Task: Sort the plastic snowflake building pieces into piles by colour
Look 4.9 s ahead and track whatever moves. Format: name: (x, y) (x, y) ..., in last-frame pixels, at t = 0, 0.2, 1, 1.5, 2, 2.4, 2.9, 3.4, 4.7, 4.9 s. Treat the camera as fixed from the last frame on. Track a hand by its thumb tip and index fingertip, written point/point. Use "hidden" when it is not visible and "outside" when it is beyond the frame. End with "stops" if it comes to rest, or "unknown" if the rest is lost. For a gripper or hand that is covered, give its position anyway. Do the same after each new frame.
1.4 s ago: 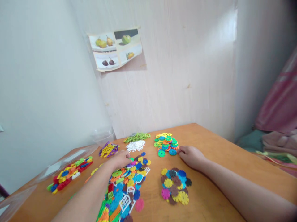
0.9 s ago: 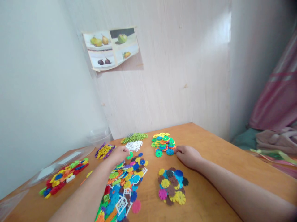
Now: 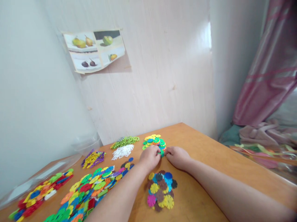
small brown snowflake disc: hidden hidden hidden hidden (132, 170) (148, 172) hidden hidden hidden hidden
small dark blue snowflake disc: hidden hidden hidden hidden hidden hidden hidden (133, 166) (150, 181) (150, 181)
left hand: (159, 155)/(160, 155) (155, 152)/(157, 153) (129, 175)/(133, 172) (130, 173)/(132, 175) (129, 171)/(131, 172) (145, 171)/(147, 170) (138, 163)/(139, 163) (132, 169)/(135, 167) (137, 167)/(139, 164) (136, 169)/(138, 167)

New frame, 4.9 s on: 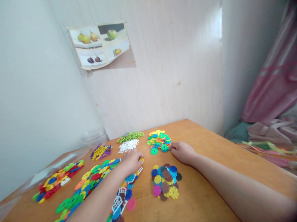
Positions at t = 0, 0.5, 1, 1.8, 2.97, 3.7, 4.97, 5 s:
small yellow snowflake disc: (142, 160) (147, 162) (157, 173) (157, 173) hidden hidden hidden hidden
small yellow snowflake disc: hidden hidden hidden hidden (136, 159) (136, 159) (154, 159) (156, 160)
left hand: (141, 162)/(143, 160) (147, 160)/(146, 160) (140, 164)/(142, 162) (154, 164)/(154, 164) (65, 165)/(69, 173) (77, 170)/(83, 173) (87, 168)/(90, 176) (87, 168)/(90, 176)
right hand: (173, 150)/(170, 151) (173, 150)/(170, 152) (173, 150)/(169, 151) (173, 150)/(171, 152) (175, 148)/(174, 148) (167, 146)/(170, 148) (151, 168)/(154, 160) (154, 170)/(156, 161)

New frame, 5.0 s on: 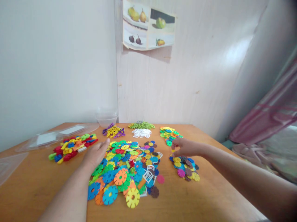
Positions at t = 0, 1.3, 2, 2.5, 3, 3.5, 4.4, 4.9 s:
small yellow snowflake disc: (151, 144) (155, 145) (182, 160) hidden hidden hidden hidden hidden
small dark brown snowflake disc: hidden hidden (155, 154) (155, 154) (159, 149) (182, 161) stops
left hand: (111, 140)/(109, 149) (109, 140)/(109, 147) (110, 141)/(108, 147) (108, 141)/(106, 144) (109, 141)/(108, 146) (109, 141)/(108, 145) (109, 137)/(111, 143) (108, 136)/(113, 140)
right hand: (173, 157)/(174, 150) (155, 146)/(156, 146) (184, 157)/(179, 153) (162, 155)/(159, 151) (163, 147)/(164, 151) (185, 157)/(188, 159) (136, 176)/(133, 165) (156, 163)/(154, 162)

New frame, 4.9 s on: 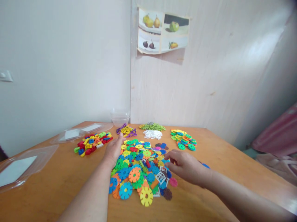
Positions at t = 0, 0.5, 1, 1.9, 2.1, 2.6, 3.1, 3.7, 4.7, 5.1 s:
large orange snowflake disc: (135, 175) (135, 175) (135, 175) (151, 155) (155, 153) (180, 135) (184, 131) hidden hidden hidden
large red snowflake disc: (134, 149) (134, 149) (134, 149) (134, 149) (134, 149) (134, 149) (134, 149) (134, 149) (140, 146) (142, 145)
left hand: (122, 134)/(126, 139) (129, 136)/(131, 140) (128, 136)/(132, 140) (129, 136)/(135, 140) stops
right hand: (168, 164)/(166, 163) (167, 169)/(166, 171) (135, 190)/(138, 177) (153, 162)/(152, 152) (157, 160)/(155, 149) (179, 140)/(180, 134) (183, 134)/(186, 131) (183, 131)/(184, 132) (140, 150)/(141, 151) (148, 144)/(148, 147)

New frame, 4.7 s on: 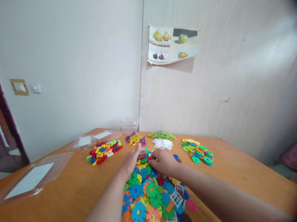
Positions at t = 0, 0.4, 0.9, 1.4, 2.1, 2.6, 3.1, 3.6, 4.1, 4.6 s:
large red snowflake disc: (152, 157) (153, 156) (183, 142) (195, 141) hidden hidden hidden hidden hidden hidden
large green snowflake disc: hidden hidden (144, 160) (144, 160) (144, 160) (144, 161) (146, 154) (188, 141) (193, 143) hidden
right hand: (151, 161)/(152, 162) (159, 155)/(159, 158) (186, 142)/(186, 144) (198, 141)/(197, 142) (186, 143)/(184, 144) (147, 163)/(149, 159) (148, 161)/(150, 156) (186, 143)/(187, 141) (194, 146)/(194, 143) (185, 143)/(184, 140)

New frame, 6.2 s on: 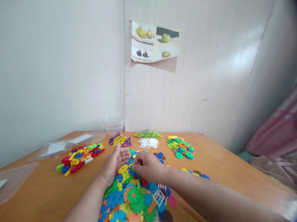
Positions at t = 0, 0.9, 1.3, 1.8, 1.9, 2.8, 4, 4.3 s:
large blue snowflake disc: (134, 158) (166, 146) (181, 141) hidden hidden hidden hidden hidden
large lime green snowflake disc: (145, 166) (145, 166) (145, 166) (145, 166) (145, 166) (176, 138) (174, 144) (174, 144)
left hand: (118, 144)/(129, 150) (120, 146)/(124, 152) (119, 146)/(124, 152) (124, 147)/(127, 152) (125, 148)/(127, 152) (130, 153)/(131, 157) (129, 150)/(131, 154) (123, 146)/(130, 152)

